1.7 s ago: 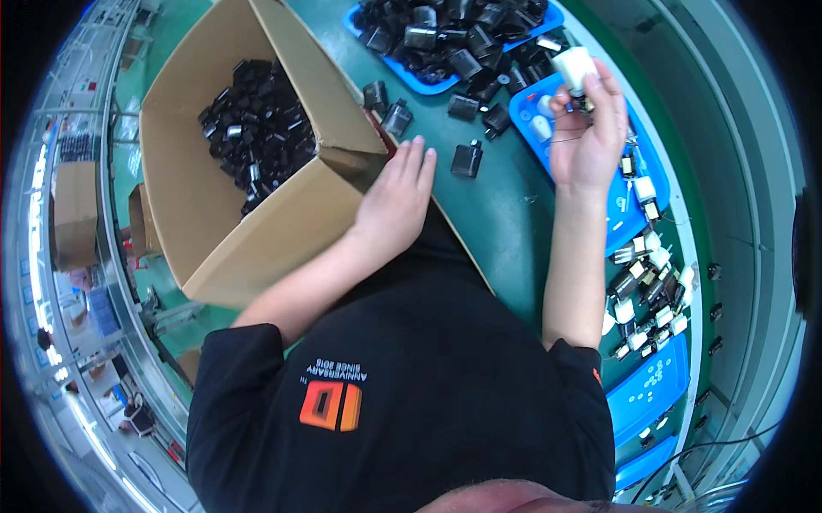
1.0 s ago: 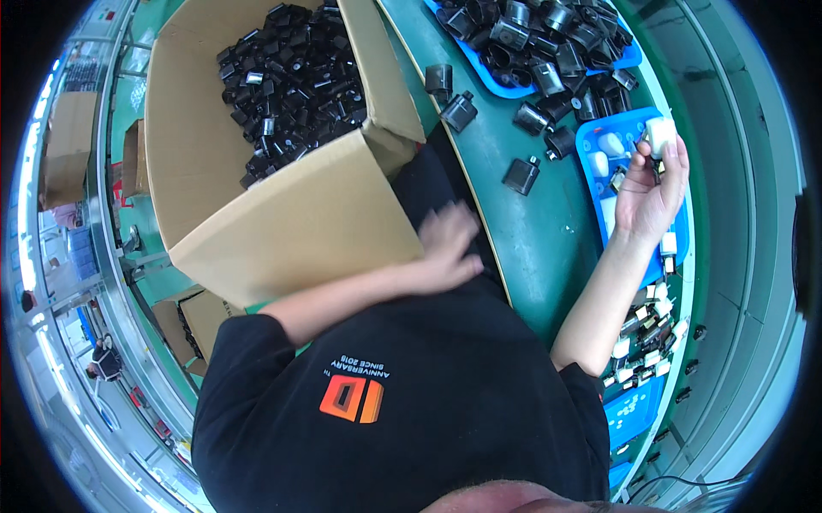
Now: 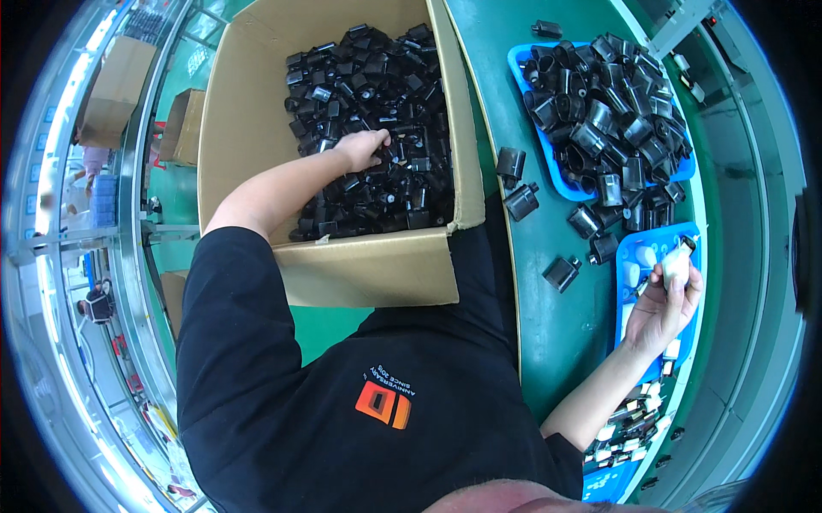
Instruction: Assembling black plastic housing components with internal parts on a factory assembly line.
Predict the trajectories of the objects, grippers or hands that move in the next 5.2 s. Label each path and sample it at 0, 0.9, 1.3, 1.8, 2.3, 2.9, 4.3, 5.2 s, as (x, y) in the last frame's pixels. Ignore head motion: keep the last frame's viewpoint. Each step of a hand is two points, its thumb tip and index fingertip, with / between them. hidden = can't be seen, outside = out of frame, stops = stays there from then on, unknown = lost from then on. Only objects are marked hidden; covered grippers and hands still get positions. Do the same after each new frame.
white and black inner assembly: (678, 262) (697, 436) (698, 398) (699, 378) hidden hidden hidden (716, 394)
black plastic housing: hidden (650, 321) (663, 337) (678, 349) (687, 419) (678, 430) (674, 438) (710, 408)
left hand: (377, 161)/(384, 144) (595, 286)/(649, 273) (618, 286)/(652, 260) (631, 292)/(664, 258) (642, 360)/(685, 340) (641, 360)/(686, 350) (646, 363)/(694, 346) (647, 306)/(717, 255)
right hand: (676, 283)/(689, 270) (651, 342)/(675, 333) (646, 311)/(665, 301) (656, 292)/(666, 274) (665, 318)/(666, 298) (674, 335)/(669, 307) (681, 326)/(669, 297) (663, 336)/(680, 253)

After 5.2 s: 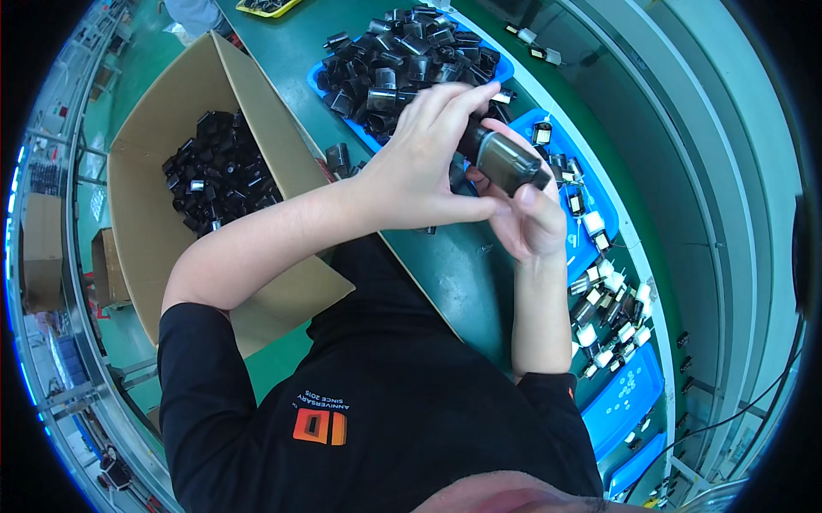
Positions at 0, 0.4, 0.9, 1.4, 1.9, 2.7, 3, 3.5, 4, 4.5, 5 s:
white and black inner assembly: (478, 141) (472, 146) (481, 153) (674, 186) (650, 255) stops
black plastic housing: (511, 165) (507, 159) (516, 176) (670, 188) (646, 263) stops
white and black inner assembly: (547, 55) (547, 55) (547, 55) (547, 55) (547, 55) (552, 90) (598, 182) (473, 222) (493, 168) (512, 151) (340, 193)
black plastic housing: hidden hidden hidden hidden hidden hidden (239, 196) (221, 177) (393, 160) (437, 149) (446, 146)
left hand: (490, 186)/(502, 91) (494, 203)/(486, 132) (492, 207)/(500, 135) (199, 130)/(201, 125) (221, 235)/(220, 217) (253, 231)/(249, 209) (237, 215)/(240, 197) (228, 187)/(230, 168) (380, 185)/(404, 137) (438, 174)/(458, 126) (447, 172)/(456, 126)
right hand: (513, 194)/(490, 124) (535, 179)/(486, 129) (525, 198)/(492, 138) (626, 181)/(635, 164) (619, 137)/(626, 132) (600, 113)/(605, 96) (655, 210)/(662, 183) (535, 240)/(575, 195) (482, 191)/(516, 125) (500, 160)/(531, 124) (495, 164)/(524, 134)

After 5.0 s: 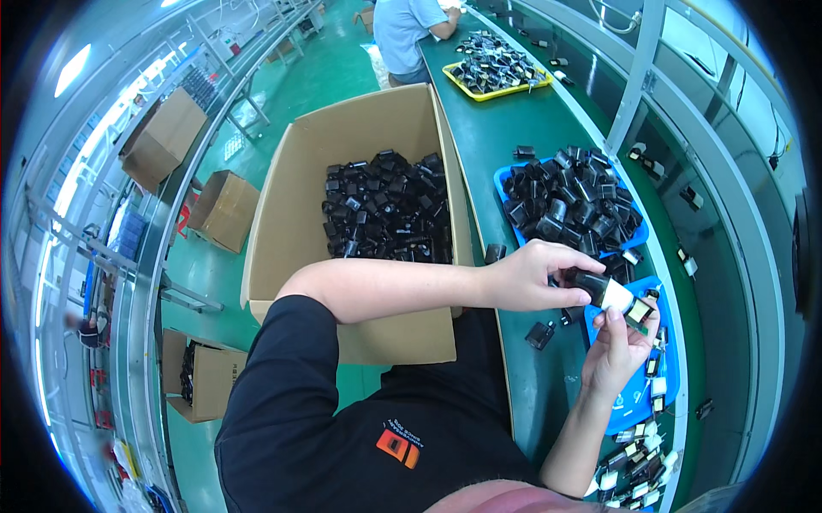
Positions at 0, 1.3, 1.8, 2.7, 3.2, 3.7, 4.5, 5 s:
white and black inner assembly: (625, 304) hidden hidden hidden hidden hidden (595, 284) (604, 291)
black plastic housing: (590, 285) (592, 319) (596, 363) (596, 363) (597, 358) (597, 356) (597, 318) (596, 323)
left hand: (583, 304)/(602, 272) (585, 342)/(619, 303) (579, 374)/(620, 344) (576, 375)/(619, 345) (579, 374)/(620, 342) (584, 370)/(620, 342) (565, 355)/(594, 258) (574, 356)/(590, 265)
right hand: (615, 311)/(641, 295) (604, 319)/(599, 288) (625, 333)/(602, 317) (626, 347)/(601, 327) (626, 340)/(599, 324) (625, 347)/(601, 319) (589, 343)/(601, 270) (576, 347)/(598, 285)

